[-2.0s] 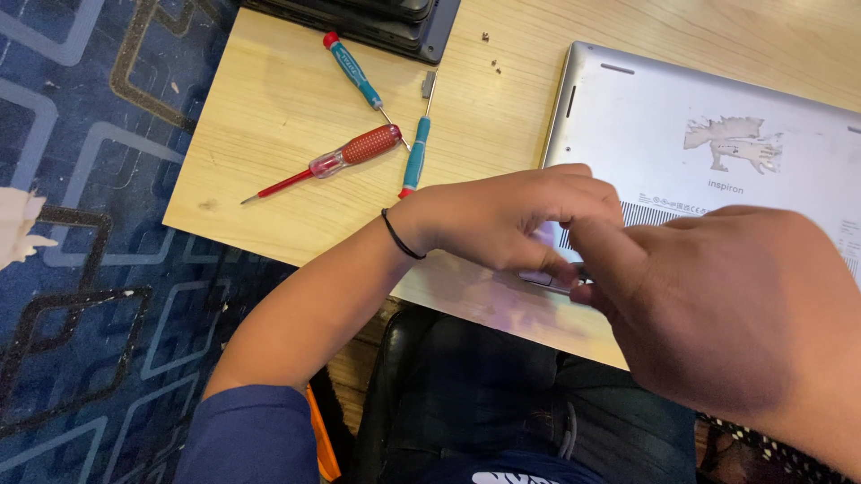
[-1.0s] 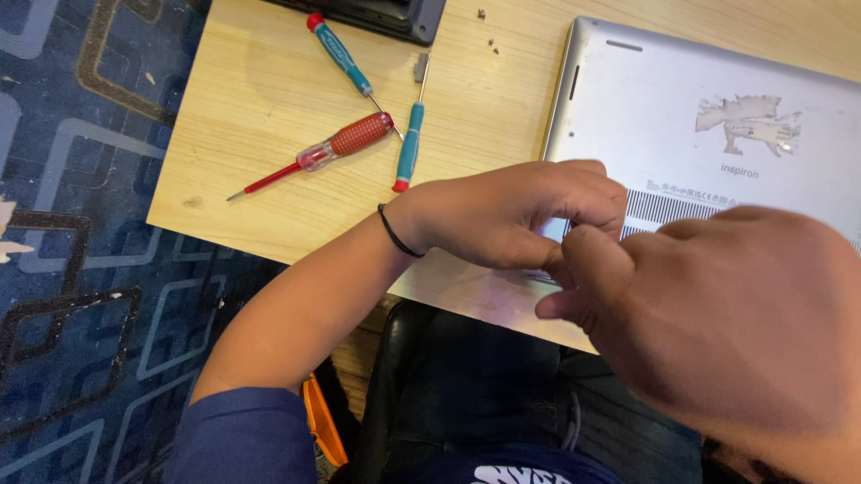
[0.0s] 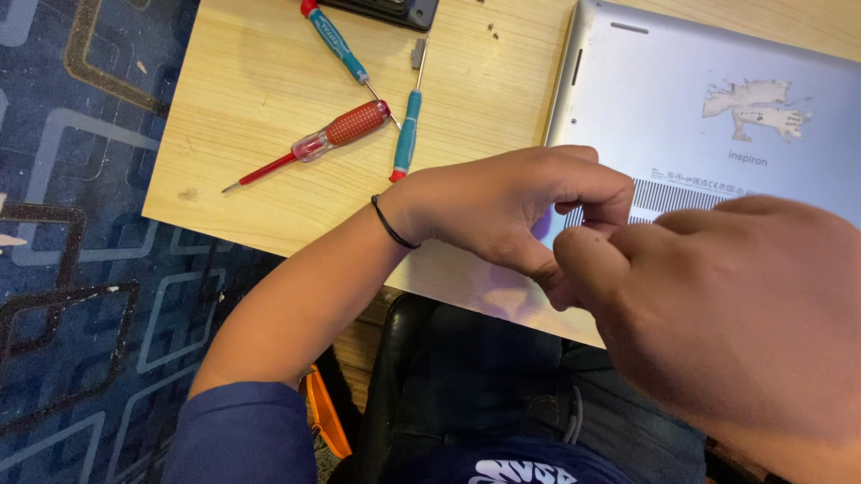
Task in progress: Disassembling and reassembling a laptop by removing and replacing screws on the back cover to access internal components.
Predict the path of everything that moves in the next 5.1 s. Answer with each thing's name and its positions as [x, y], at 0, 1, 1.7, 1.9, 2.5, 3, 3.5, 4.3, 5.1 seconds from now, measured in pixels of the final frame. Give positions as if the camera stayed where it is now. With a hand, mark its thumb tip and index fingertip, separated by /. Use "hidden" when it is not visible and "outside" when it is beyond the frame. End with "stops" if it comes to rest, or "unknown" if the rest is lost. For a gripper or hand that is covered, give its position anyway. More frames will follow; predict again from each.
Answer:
teal precision screwdriver with red cap: hidden hidden hidden hidden hidden hidden [589, 263] outside outside
left hand: [573, 307]/[587, 245] [578, 276]/[594, 238] [581, 270]/[610, 251] [583, 260]/[588, 252] [571, 251]/[605, 267] [592, 269]/[586, 258] [572, 264]/[615, 254] [489, 46]/[491, 37] [538, 52]/[547, 56]
right hand: [619, 263]/[634, 289] [577, 253]/[651, 250] [567, 270]/[613, 222] [580, 258]/[607, 210] [583, 262]/[590, 209] [603, 256]/[605, 212] [581, 267]/[606, 215] outside outside

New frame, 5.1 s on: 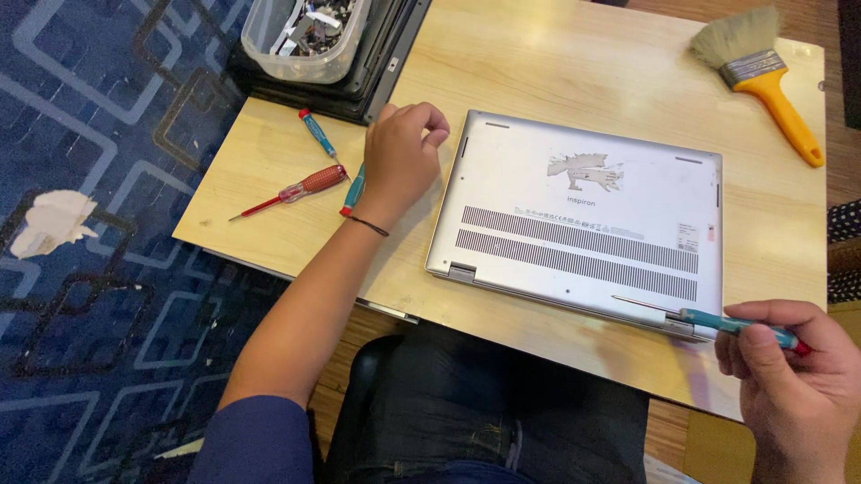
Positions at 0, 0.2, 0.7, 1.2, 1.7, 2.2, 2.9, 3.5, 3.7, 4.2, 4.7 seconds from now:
teal precision screwdriver with red cap: [713, 321] [694, 322] [691, 307] [686, 303] [717, 306] [747, 305] [737, 308] [657, 314] [660, 313] [668, 312] [690, 315]
left hand: [437, 136]/[440, 137] [431, 109]/[441, 109] [397, 160]/[392, 160] [405, 147]/[406, 150] [578, 268]/[585, 268] [565, 282]/[572, 288] [561, 289]/[573, 288] [564, 290]/[566, 294] [559, 289]/[564, 297] [554, 267]/[559, 294] [576, 264]/[573, 293]
right hand: [754, 329]/[741, 313] [730, 328]/[721, 314] [721, 309]/[715, 300] [714, 302]/[711, 295] [762, 324]/[750, 309] [804, 321]/[785, 306] [787, 316]/[769, 307] [674, 318]/[674, 310] [678, 319]/[678, 309] [686, 317]/[683, 308] [709, 322]/[708, 311]

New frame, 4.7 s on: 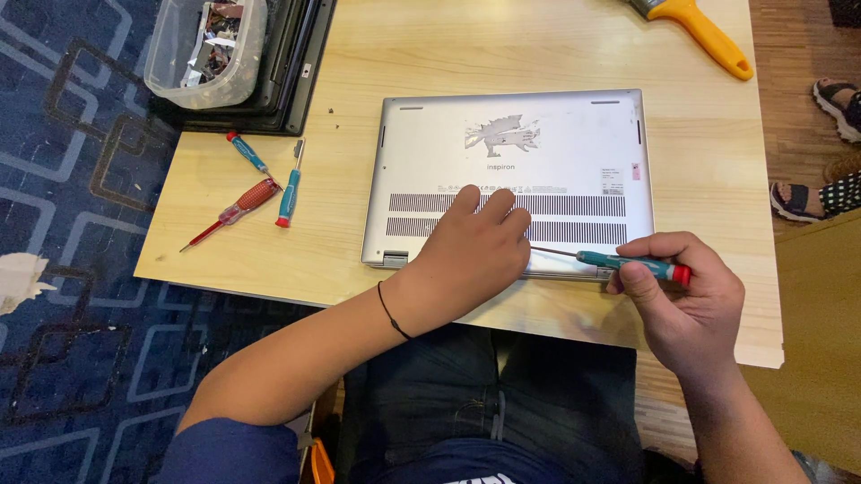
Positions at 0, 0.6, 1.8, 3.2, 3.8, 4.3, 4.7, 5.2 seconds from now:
teal precision screwdriver with red cap: [609, 261] [620, 259] [562, 247] [496, 232] [504, 244] [507, 240] [510, 236] hidden
left hand: [496, 230]/[498, 259] [494, 240]/[497, 246] [502, 251]/[500, 236] [509, 241]/[520, 251] [503, 249]/[505, 253] [503, 247]/[503, 253] [511, 263]/[522, 246] [500, 255]/[509, 242]
right hand: [625, 264]/[628, 253] [637, 261]/[639, 252] [574, 250]/[589, 236] [554, 234]/[479, 223] [559, 263]/[506, 246] [529, 278]/[498, 242] [523, 223]/[538, 219] [556, 257]/[512, 254]

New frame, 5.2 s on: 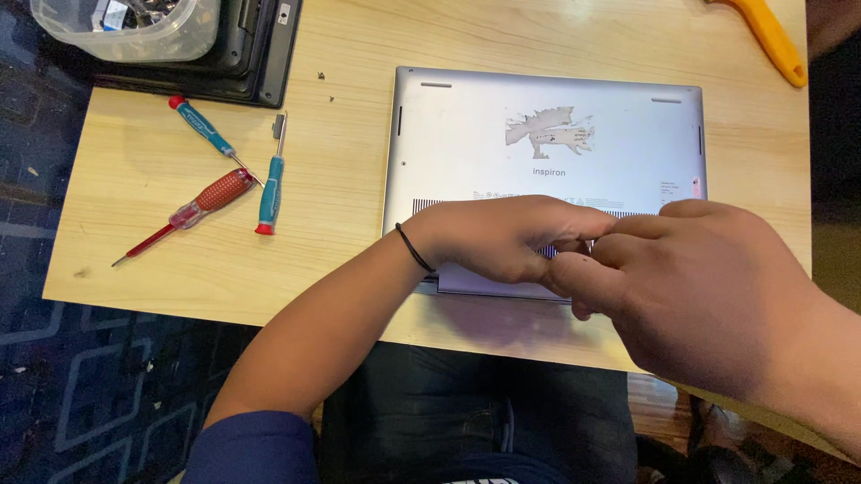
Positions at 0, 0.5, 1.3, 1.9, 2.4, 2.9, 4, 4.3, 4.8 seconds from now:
teal precision screwdriver with red cap: hidden hidden [582, 256] [714, 72] [761, 34] [763, 35] [719, 48] stops
small dark screw: [331, 98] [331, 98] [331, 98] hidden hidden [406, 137] [408, 156] hidden hidden
left hand: [582, 299]/[597, 286] [568, 311]/[582, 288] [306, 91]/[305, 71] [320, 101]/[324, 105] [366, 119]/[372, 122] [394, 135]/[405, 138] [403, 149]/[402, 150] [401, 159]/[399, 153] [400, 161]/[395, 164]
right hand: [629, 292]/[576, 287] [608, 307]/[588, 294] [612, 262]/[622, 245] [754, 69]/[732, 75] [791, 33]/[801, 45] [795, 35]/[809, 45] [745, 42]/[755, 56] [740, 45]/[748, 59] [741, 45]/[749, 61]

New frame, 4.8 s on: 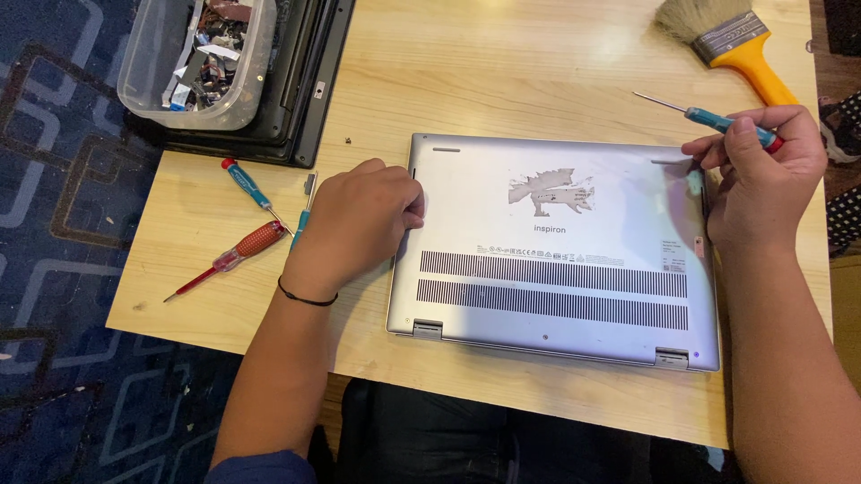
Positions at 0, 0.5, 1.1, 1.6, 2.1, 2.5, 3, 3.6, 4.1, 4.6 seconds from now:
teal precision screwdriver with red cap: [709, 120] [708, 120] [705, 121] [699, 123] [696, 124] [697, 125] [693, 124] [512, 194] [458, 197] [439, 197]
left hand: [413, 218]/[407, 221] [406, 216]/[410, 218] [411, 227]/[411, 224] [404, 225]/[410, 217] [409, 226]/[409, 226] [404, 222]/[407, 229] [406, 231]/[414, 227] [417, 204]/[426, 202] [395, 191]/[414, 199] [409, 211]/[411, 199]
right hand: [736, 116]/[745, 129] [734, 115]/[745, 129] [732, 118]/[742, 128] [724, 121]/[738, 130] [721, 123]/[736, 130] [720, 124]/[737, 131] [718, 124]/[739, 132] [532, 195]/[537, 185] [474, 195]/[469, 190] [448, 191]/[451, 189]

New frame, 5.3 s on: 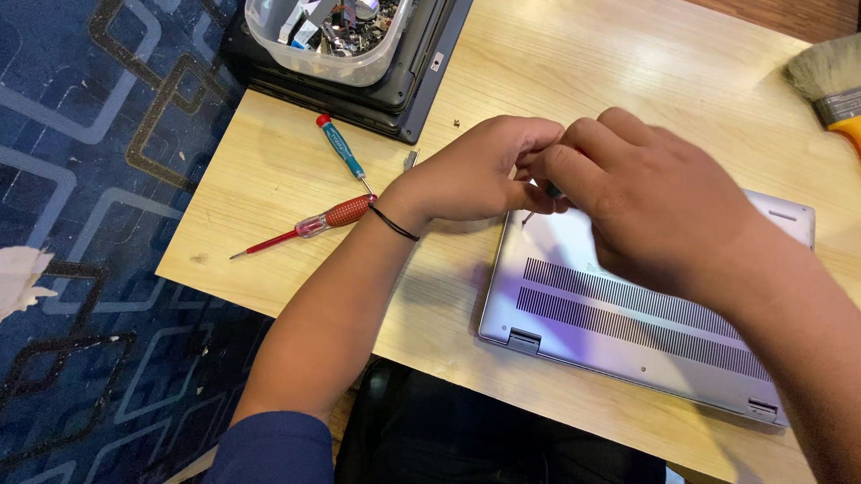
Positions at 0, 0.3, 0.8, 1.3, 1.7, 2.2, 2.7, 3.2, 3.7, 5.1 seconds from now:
teal precision screwdriver with red cap: [552, 191] [554, 209] [540, 211] [545, 205] [551, 203] [550, 204] [550, 205] [713, 195] [812, 217] outside
left hand: [557, 207]/[541, 181] [552, 228]/[548, 190] [528, 200]/[536, 210] [533, 222]/[556, 205] [537, 209]/[552, 197] [525, 219]/[550, 210] [515, 125]/[526, 118] [430, 115]/[451, 119] [427, 119]/[446, 120] [442, 125]/[443, 129]
right hand: [602, 207]/[544, 171] [617, 186]/[596, 206] [578, 222]/[523, 197] [534, 216]/[557, 173] [559, 210]/[561, 193] [545, 204]/[567, 177] [562, 208]/[573, 197] [726, 197]/[737, 181] [839, 234]/[831, 218] outside

